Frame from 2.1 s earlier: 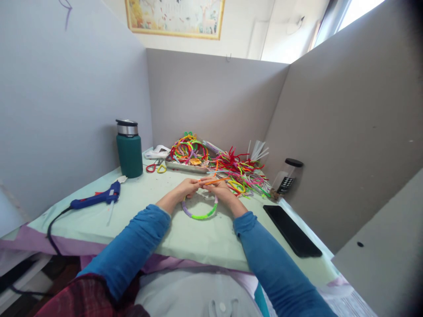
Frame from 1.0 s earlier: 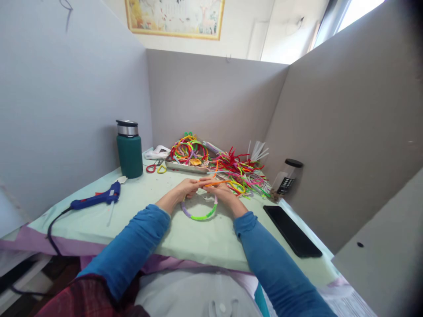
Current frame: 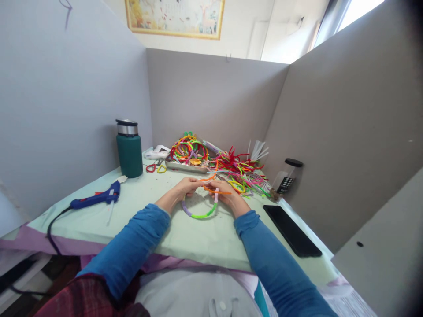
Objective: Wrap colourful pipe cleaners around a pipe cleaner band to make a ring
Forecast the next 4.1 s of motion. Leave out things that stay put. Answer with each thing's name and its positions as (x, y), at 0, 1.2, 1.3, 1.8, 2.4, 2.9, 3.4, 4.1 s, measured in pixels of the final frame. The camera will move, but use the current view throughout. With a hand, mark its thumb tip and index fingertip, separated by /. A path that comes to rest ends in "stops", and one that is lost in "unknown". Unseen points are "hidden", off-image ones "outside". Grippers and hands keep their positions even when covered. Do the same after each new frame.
right hand: (208, 182)/(206, 184) (207, 184)/(203, 190) (207, 184)/(204, 189) (207, 191)/(206, 189) (210, 189)/(207, 186) (208, 191)/(204, 185) (207, 181)/(203, 183) (207, 179)/(207, 184)

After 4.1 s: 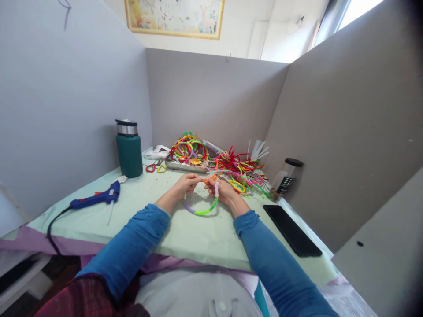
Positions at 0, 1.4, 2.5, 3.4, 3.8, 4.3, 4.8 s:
multicoloured pipe cleaner band: (200, 213) (200, 222) stops
left hand: (204, 179)/(200, 182) (208, 187)/(203, 191) stops

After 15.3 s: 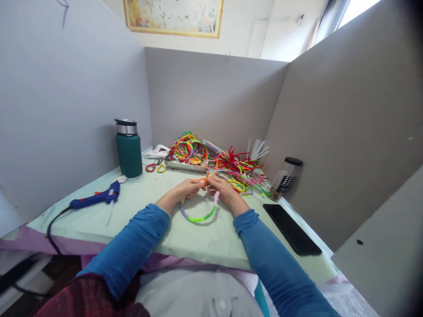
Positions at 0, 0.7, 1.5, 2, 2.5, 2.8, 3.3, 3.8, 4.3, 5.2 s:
orange pipe cleaner: (206, 180) (207, 179) (205, 182) (203, 189) (203, 188) (203, 188) (204, 184) (209, 179) stops
right hand: (207, 180)/(205, 183) (205, 185)/(204, 185) (208, 180)/(204, 183) (207, 182)/(203, 183) (206, 185)/(203, 185) (203, 186)/(202, 188) (202, 191)/(204, 194) (203, 186)/(205, 187) (203, 186)/(204, 187) (205, 183)/(203, 186)

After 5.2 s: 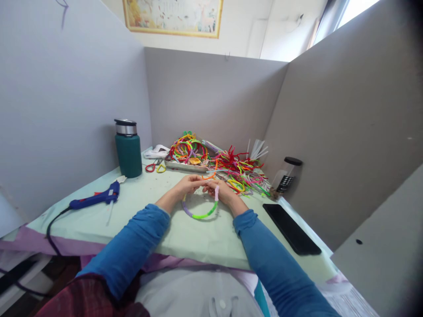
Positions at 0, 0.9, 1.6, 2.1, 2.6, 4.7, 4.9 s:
right hand: (205, 183)/(203, 186) (207, 183)/(208, 185) (206, 192)/(204, 182) outside outside (257, 315)/(259, 308) (224, 197)/(226, 203)

